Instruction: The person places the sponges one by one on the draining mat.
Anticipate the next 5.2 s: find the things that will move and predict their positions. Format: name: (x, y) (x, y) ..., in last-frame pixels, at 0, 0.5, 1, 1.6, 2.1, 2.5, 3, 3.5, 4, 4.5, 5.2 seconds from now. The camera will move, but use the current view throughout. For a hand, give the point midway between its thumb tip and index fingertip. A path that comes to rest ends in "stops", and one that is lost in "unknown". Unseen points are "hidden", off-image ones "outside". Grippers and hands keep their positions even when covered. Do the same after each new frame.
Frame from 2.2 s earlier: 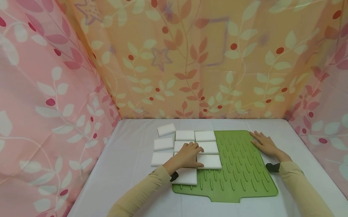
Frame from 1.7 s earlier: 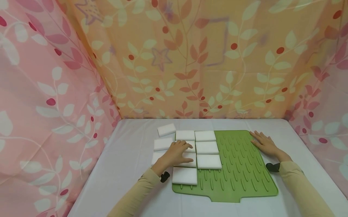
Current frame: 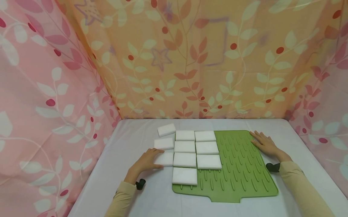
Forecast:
white rectangular sponge: (163, 159) (162, 159) (160, 157) (163, 150) (174, 150) (184, 153) (195, 158) (206, 165) (212, 172) (214, 175) (213, 179)
left hand: (163, 160) (160, 160) (158, 158) (162, 152) (174, 152) (183, 154) (194, 159) (205, 166) (212, 173) (213, 177) (213, 181)

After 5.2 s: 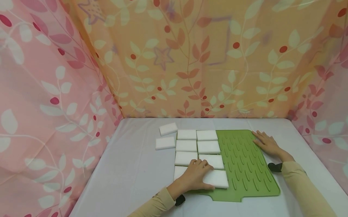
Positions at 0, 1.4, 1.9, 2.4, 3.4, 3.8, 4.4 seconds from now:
left hand: (214, 180) (204, 172) (191, 158) (176, 147) (164, 143) (162, 144) (160, 142)

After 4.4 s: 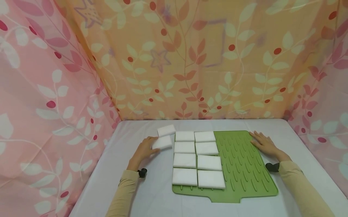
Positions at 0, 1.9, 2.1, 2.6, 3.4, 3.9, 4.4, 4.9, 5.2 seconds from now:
white rectangular sponge: (162, 143) (192, 135) (196, 134) (206, 134) (220, 138) (227, 139) (230, 142) stops
left hand: (158, 144) (189, 137) (193, 136) (201, 136) (216, 139) (222, 140) (227, 142) stops

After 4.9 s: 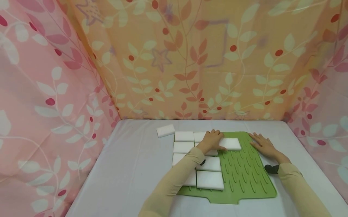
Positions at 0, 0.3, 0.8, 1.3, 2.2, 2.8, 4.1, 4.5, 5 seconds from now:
left hand: (226, 144) (224, 143) (217, 138) (208, 134) (187, 132) (172, 131) (160, 133) (159, 133) (162, 133)

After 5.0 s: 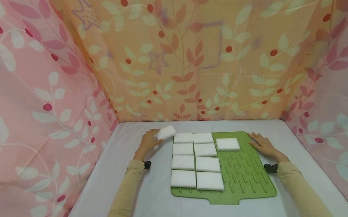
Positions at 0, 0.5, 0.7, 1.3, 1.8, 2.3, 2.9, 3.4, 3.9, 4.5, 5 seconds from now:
white rectangular sponge: (166, 133) (174, 134) (176, 135) (184, 139) (191, 142) (200, 145) (212, 148) (221, 151) (230, 155) (234, 160) (234, 162)
left hand: (161, 135) (168, 136) (171, 137) (179, 141) (185, 144) (194, 146) (206, 149) (216, 152) (225, 156) (230, 160) (230, 163)

